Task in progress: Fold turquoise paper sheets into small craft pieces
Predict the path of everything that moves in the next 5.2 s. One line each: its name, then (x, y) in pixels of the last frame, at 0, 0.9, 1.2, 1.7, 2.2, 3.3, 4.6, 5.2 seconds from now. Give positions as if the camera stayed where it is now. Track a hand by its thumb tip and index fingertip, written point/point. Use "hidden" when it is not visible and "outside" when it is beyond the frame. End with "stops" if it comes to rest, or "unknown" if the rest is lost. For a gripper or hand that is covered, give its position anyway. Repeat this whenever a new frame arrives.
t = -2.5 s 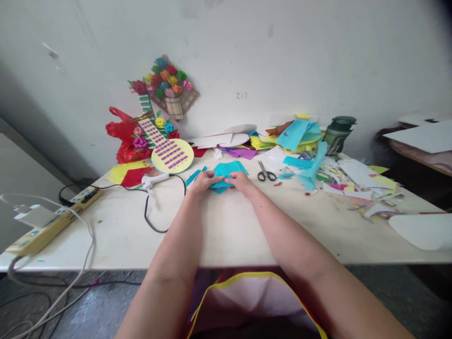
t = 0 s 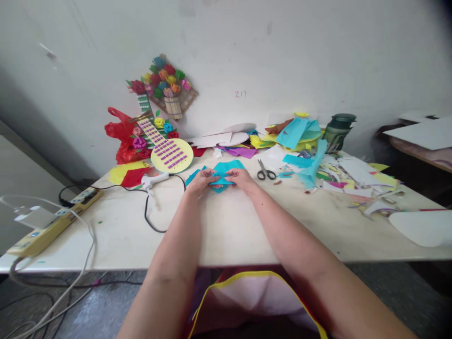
left hand: (221, 179)/(217, 175) (217, 178)/(218, 176) (216, 174)/(218, 175) (216, 177)/(219, 173) (214, 170)/(216, 173) (222, 176)/(216, 179) (222, 174)/(218, 178) (225, 179)/(222, 181)

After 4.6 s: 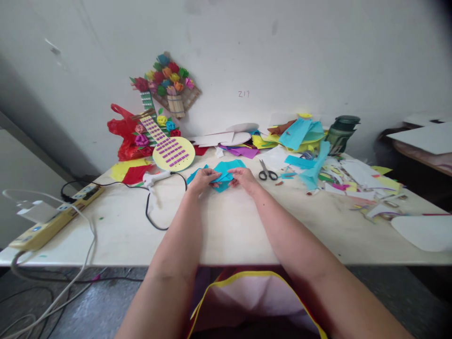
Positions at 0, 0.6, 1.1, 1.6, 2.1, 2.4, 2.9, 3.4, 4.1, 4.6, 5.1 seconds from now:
right hand: (230, 176)/(226, 172) (223, 178)/(229, 182) (225, 176)/(230, 180) (225, 168)/(229, 175) (225, 170)/(229, 177) (227, 170)/(228, 176) (227, 166)/(229, 175) (223, 172)/(227, 178) (225, 173)/(230, 176) (224, 178)/(228, 179) (226, 175)/(227, 172)

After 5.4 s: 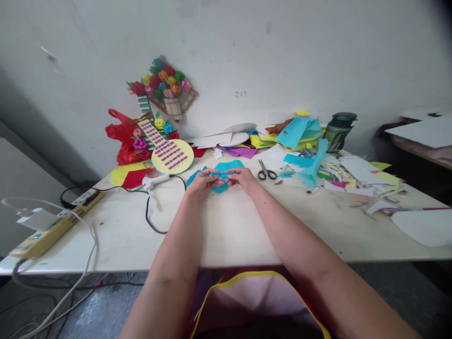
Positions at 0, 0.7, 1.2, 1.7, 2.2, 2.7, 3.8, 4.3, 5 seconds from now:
left hand: (218, 177)/(219, 173) (215, 177)/(218, 173) (215, 177)/(218, 174) (217, 173)/(218, 174) (221, 176)/(221, 178) (224, 181)/(221, 184) (224, 179)/(220, 180) (225, 179)/(220, 182) (229, 179)/(224, 183)
right hand: (225, 176)/(225, 172) (231, 175)/(226, 174) (225, 174)/(226, 173) (224, 175)/(226, 173) (224, 177)/(224, 175) (223, 180)/(224, 177) (225, 171)/(232, 177) stops

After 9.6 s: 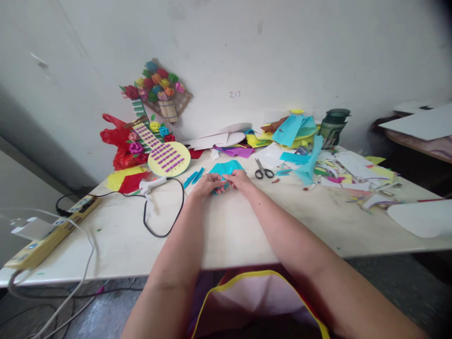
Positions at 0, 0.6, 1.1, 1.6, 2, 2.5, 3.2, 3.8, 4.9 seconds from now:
left hand: (228, 183)/(223, 185) (227, 181)/(217, 190) (225, 175)/(221, 173) (226, 178)/(223, 173) (227, 177)/(223, 171) (228, 179)/(223, 181) (228, 179)/(222, 182) (225, 177)/(220, 182) (224, 174)/(218, 181)

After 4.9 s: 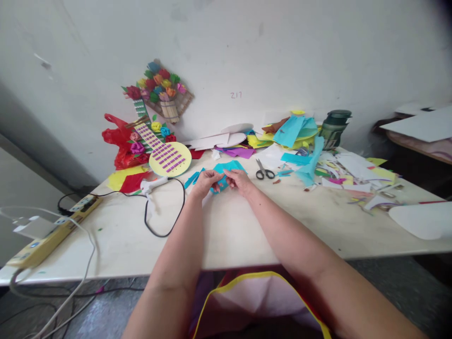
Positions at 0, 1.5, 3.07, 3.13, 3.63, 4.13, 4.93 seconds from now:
folded turquoise paper piece: (222, 180) (224, 182) (199, 165) (199, 166) (198, 174) stops
left hand: (225, 175)/(219, 181) (227, 178)/(220, 182) (201, 167)/(200, 173) (199, 168)/(199, 174) (196, 172)/(195, 173) unknown
right hand: (223, 170)/(229, 177) (226, 169)/(233, 176) (230, 164)/(230, 172) (229, 164)/(230, 172) (228, 168)/(230, 175) (229, 174)/(228, 175) (230, 183)/(222, 181)

